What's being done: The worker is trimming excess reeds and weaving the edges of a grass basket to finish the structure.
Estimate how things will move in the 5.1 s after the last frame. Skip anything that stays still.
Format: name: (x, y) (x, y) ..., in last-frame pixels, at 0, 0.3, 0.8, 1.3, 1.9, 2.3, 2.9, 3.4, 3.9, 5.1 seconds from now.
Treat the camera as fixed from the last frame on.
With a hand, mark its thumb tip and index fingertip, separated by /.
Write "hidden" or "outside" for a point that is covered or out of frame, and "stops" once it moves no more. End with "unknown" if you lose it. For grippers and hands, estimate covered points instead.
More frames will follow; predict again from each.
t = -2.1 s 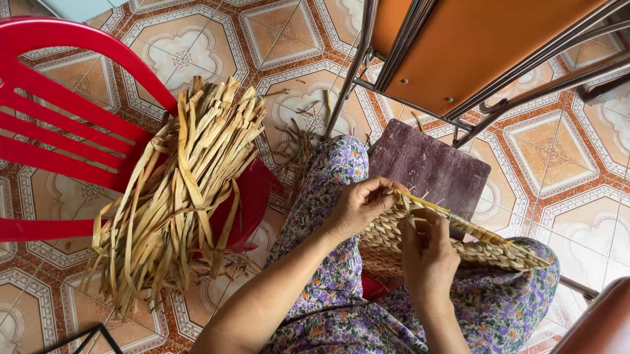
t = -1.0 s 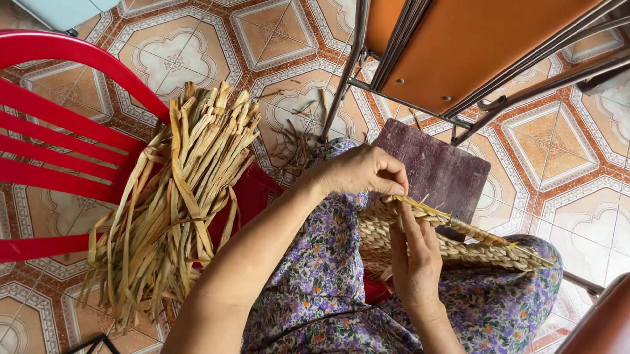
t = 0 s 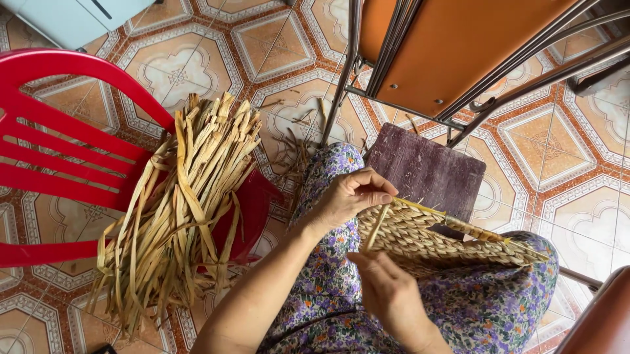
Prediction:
woven grass basket: (433, 244) (437, 243) (432, 245) (430, 242) (429, 241) (432, 241) (441, 241) (448, 242) (441, 244) (440, 248)
single dried reed strand: (376, 228) (418, 260) (432, 127) (411, 164) (405, 160) (416, 167) (388, 208) (385, 259) (452, 163) (419, 169)
left hand: (388, 200)/(391, 195) (389, 193)/(393, 191) (392, 191)/(386, 193) (397, 201)/(390, 192) (394, 196)/(385, 180) (396, 195)/(396, 189) (394, 184)/(386, 185) (395, 187)/(394, 184) (402, 202)/(400, 193) (404, 208)/(397, 198)
right hand: (361, 269)/(353, 254) (402, 226)/(395, 209) (458, 106)/(451, 83) (419, 167)/(408, 166) (398, 173)/(394, 173) (405, 191)/(396, 191) (372, 263)/(367, 251) (390, 238)/(386, 219) (436, 175)/(457, 150) (441, 149)/(434, 147)

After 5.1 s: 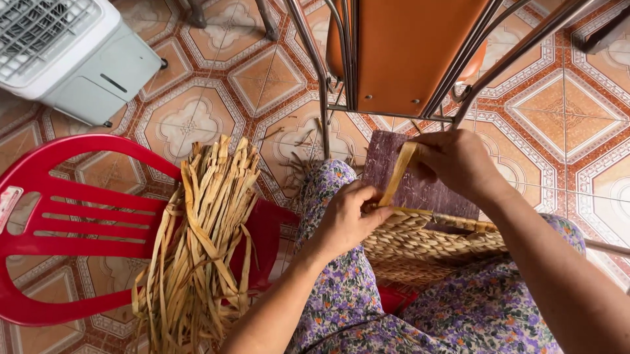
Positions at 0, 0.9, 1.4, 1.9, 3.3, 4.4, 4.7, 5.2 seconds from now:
single dried reed strand: (398, 173) (392, 178) (393, 186) (404, 267) (396, 167) (404, 182) (401, 194) (402, 212)
left hand: (390, 215)/(382, 206) (385, 210)/(369, 196) (379, 195)/(378, 203) (381, 195)/(378, 206) (392, 195)/(384, 202) (405, 218)/(387, 207) (397, 224)/(388, 201) (392, 195)/(391, 207)
right hand: (414, 149)/(408, 148) (391, 192)/(386, 192) (399, 226)/(398, 211) (403, 246)/(388, 223) (410, 171)/(404, 149) (415, 172)/(409, 172) (410, 201)/(402, 195) (403, 245)/(400, 236)

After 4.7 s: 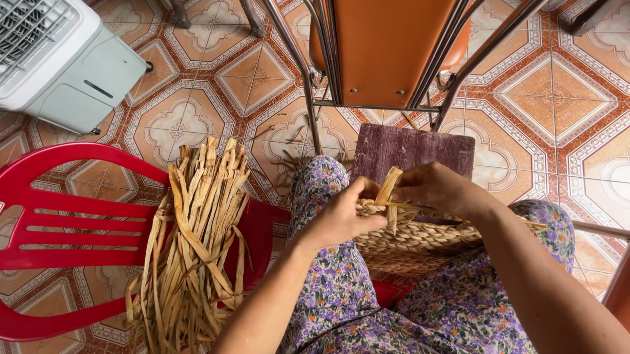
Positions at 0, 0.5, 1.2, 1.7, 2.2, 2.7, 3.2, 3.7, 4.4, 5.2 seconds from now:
woven grass basket: (427, 241) (433, 238) (421, 241) (415, 244) (421, 246) (424, 236) (419, 234) (449, 225) (426, 240) (430, 240)
single dried reed strand: (389, 187) (389, 206) (436, 227) (410, 207) (393, 197) (395, 182) (392, 185) (385, 203) (389, 167) (387, 181)
left hand: (385, 218)/(376, 196) (380, 189)/(380, 201) (379, 204)/(378, 198) (387, 210)/(391, 203) (391, 205)/(384, 205) (380, 206)/(379, 195) (383, 207)/(384, 195) (378, 199)/(384, 198) (383, 190)/(379, 198) (387, 193)/(380, 196)
right hand: (398, 194)/(391, 188) (391, 239)/(387, 231) (422, 224)/(415, 215) (403, 213)/(397, 203) (412, 196)/(397, 178) (410, 181)/(399, 167) (410, 185)/(393, 170) (384, 238)/(372, 221) (403, 171)/(401, 174) (393, 192)/(393, 192)

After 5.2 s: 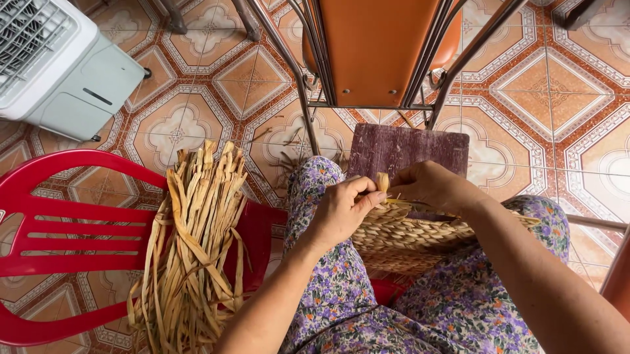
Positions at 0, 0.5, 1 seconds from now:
single dried reed strand: (383, 183) (380, 182) (387, 216)
right hand: (389, 194)/(390, 195) (401, 192)/(399, 188) (400, 243)/(401, 236)

